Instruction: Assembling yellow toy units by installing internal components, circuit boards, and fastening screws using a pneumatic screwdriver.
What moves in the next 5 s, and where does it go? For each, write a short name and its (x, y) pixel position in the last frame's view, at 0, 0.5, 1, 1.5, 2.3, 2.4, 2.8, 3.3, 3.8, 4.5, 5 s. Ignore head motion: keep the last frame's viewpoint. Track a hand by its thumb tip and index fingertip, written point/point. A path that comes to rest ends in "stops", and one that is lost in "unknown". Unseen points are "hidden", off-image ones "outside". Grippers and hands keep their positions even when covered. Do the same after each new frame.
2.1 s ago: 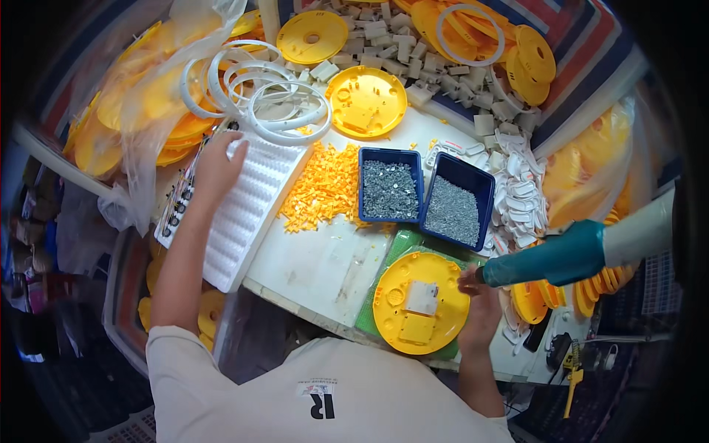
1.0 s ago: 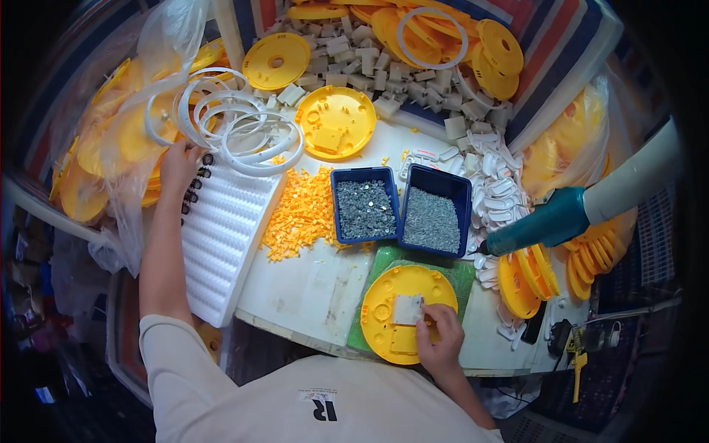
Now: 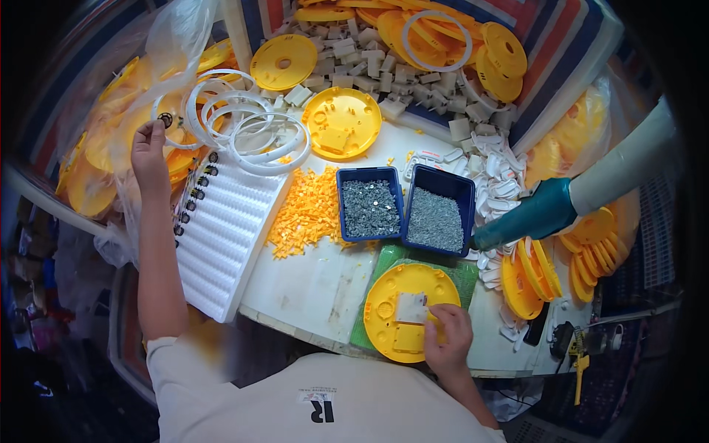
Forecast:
teal pneumatic screwdriver: (530, 217) (530, 217) (530, 217) (530, 217) (540, 229) (534, 243) (483, 301) (488, 319) (490, 313) (472, 287) (463, 282)
small round speaker with wired circuit board: (165, 120) (395, 345) (396, 329) (385, 310) (396, 310) stops
left hand: (159, 124)/(161, 123) (381, 353)/(388, 345) (375, 338)/(383, 333) (364, 275)/(369, 260) (368, 214)/(365, 208) (369, 219)/(365, 213) (396, 326)/(401, 319) (402, 329)/(402, 316) (357, 215)/(357, 207) (366, 220)/(357, 213) (389, 341)/(385, 333)
right hand: (430, 323)/(435, 311) (395, 339)/(385, 336) (398, 339)/(395, 327) (390, 316)/(389, 306) (558, 263)/(532, 214) (549, 271)/(508, 221) (506, 310)/(448, 271) (519, 334)/(450, 288) (523, 328)/(456, 285) (501, 301)/(436, 260) (491, 292)/(429, 257)

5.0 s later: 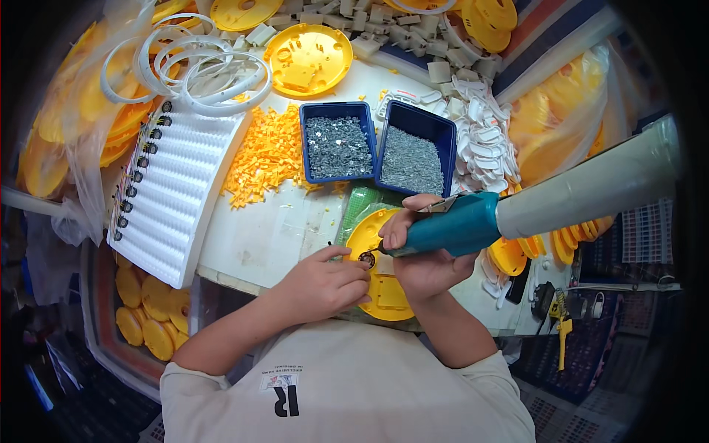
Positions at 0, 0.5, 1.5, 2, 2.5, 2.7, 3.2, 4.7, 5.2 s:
teal pneumatic screwdriver: (449, 228) (419, 236) (448, 229) (439, 232) (446, 233) (470, 268) (462, 272) (468, 249) (465, 243)
small round speaker with wired circuit board: (367, 259) (366, 260) (367, 259) (367, 260) (369, 259) (371, 258) hidden (380, 248) (379, 250)
yellow round toy base with white gearbox: (393, 264) (393, 264) (393, 264) (393, 264) (393, 264) (393, 264) (393, 264) (407, 254) (404, 252)
left hand: (364, 297)/(359, 288) (366, 295)/(360, 287) (367, 294)/(363, 286) (366, 294)/(362, 286) (367, 294)/(361, 285) (370, 283)/(370, 273) (372, 276)/(370, 267) (367, 300)/(379, 250) (368, 299)/(377, 248)
right hand: (482, 242)/(407, 199) (439, 243)/(376, 210) (478, 240)/(402, 199) (468, 242)/(394, 207) (474, 245)/(397, 203) (502, 285)/(422, 229) (490, 288)/(414, 237) (503, 265)/(429, 218) (498, 256)/(426, 212)

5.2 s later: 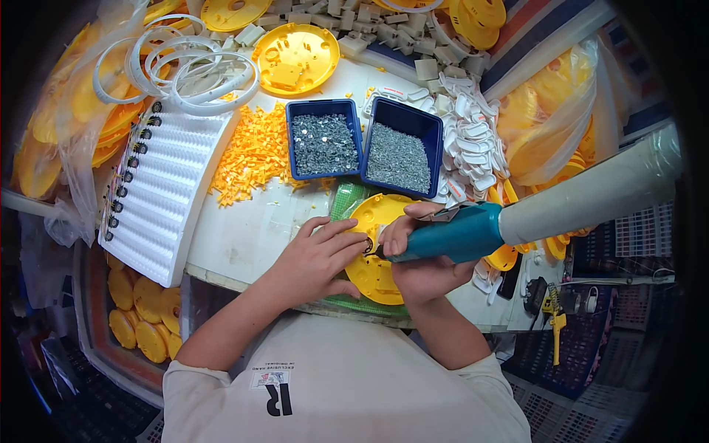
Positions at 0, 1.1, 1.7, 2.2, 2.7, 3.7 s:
teal pneumatic screwdriver: (452, 237) (487, 213) (518, 150) stops
yellow soldering iron: (558, 322) (558, 322) (558, 322) (558, 322) (558, 322) (555, 353)
left hand: (356, 295)/(364, 244) (329, 257)/(324, 225) (318, 273)/(332, 270) (280, 260)/(285, 258) (320, 276)/(327, 269) (352, 296)/(361, 294)
right hand: (486, 249)/(411, 205) (524, 248)/(454, 168) (502, 261)/(485, 222) (458, 262)/(462, 252) (498, 303)/(498, 297) (544, 350)/(547, 346)

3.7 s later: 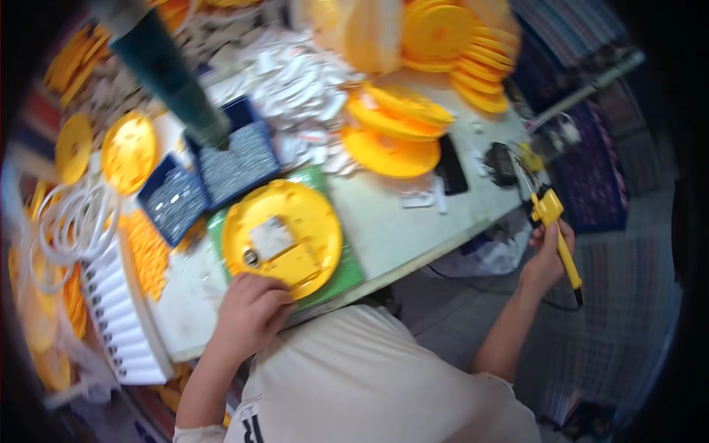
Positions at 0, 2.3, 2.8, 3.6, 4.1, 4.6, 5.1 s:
yellow soldering iron: (553, 221) (302, 293) (304, 294) (313, 289) (314, 284) (353, 265) (375, 266)
left hand: (282, 306)/(282, 302) (263, 273)/(259, 271) unknown
right hand: (542, 219)/(544, 213) (339, 293)/(343, 270) (344, 301)/(348, 270) (350, 293)/(354, 260) (350, 288)/(357, 257) (386, 265)/(398, 239) (401, 265)/(413, 241)

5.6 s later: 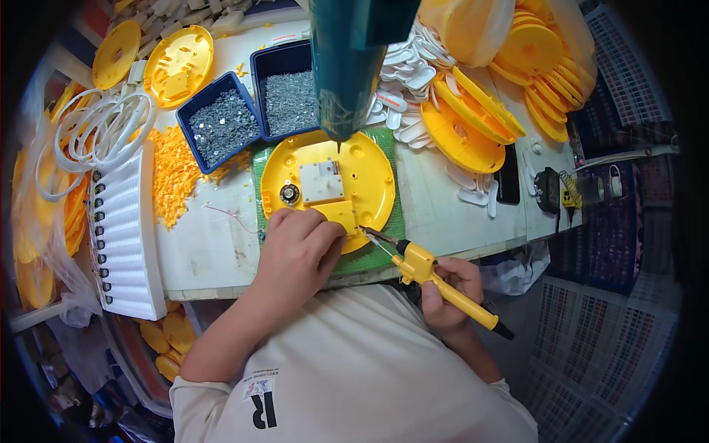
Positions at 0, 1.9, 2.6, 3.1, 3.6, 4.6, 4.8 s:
yellow soldering iron: (429, 274) (424, 277) (449, 225) (430, 202) (407, 167) (406, 213) (404, 213)
left hand: (337, 243)/(337, 237) (342, 235)/(340, 231) (343, 236)/(340, 234) (323, 239)/(322, 220) (227, 242)/(227, 235) (362, 244)/(359, 233) (358, 239)/(354, 231)
right hand: (425, 284)/(441, 260) (420, 289)/(440, 264) (442, 249)/(457, 202) (406, 221)/(423, 186) (393, 198)/(399, 155) (381, 238)/(401, 202) (379, 237)/(399, 198)

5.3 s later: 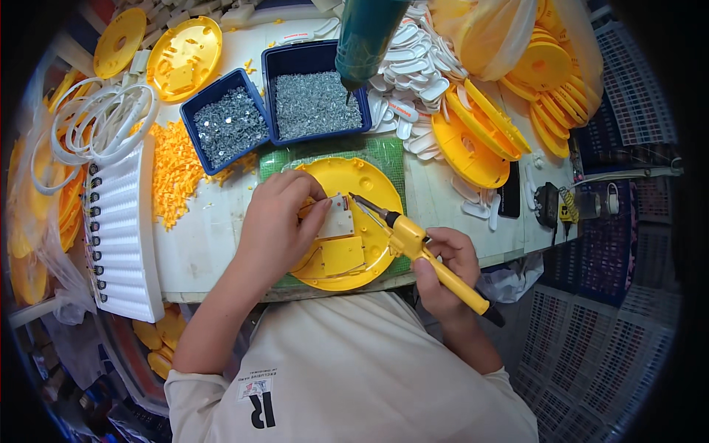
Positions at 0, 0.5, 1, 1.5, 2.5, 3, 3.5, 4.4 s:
yellow soldering iron: (421, 250) (411, 252) (409, 251) (428, 235) (437, 228) (432, 228) (428, 229) (578, 246)
left hand: (323, 201)/(313, 199) (327, 203)/(318, 204) (332, 204)/(321, 205) (331, 205)/(321, 204) (332, 215)/(330, 210) (332, 213)/(326, 210) (332, 213)/(327, 211) (321, 212)/(315, 211)
right hand: (415, 260)/(430, 227) (409, 259)/(420, 231) (411, 262)/(422, 232) (431, 247)/(439, 222) (447, 228)/(437, 221) (440, 230)/(431, 222) (439, 229)/(431, 221) (560, 245)/(556, 238)

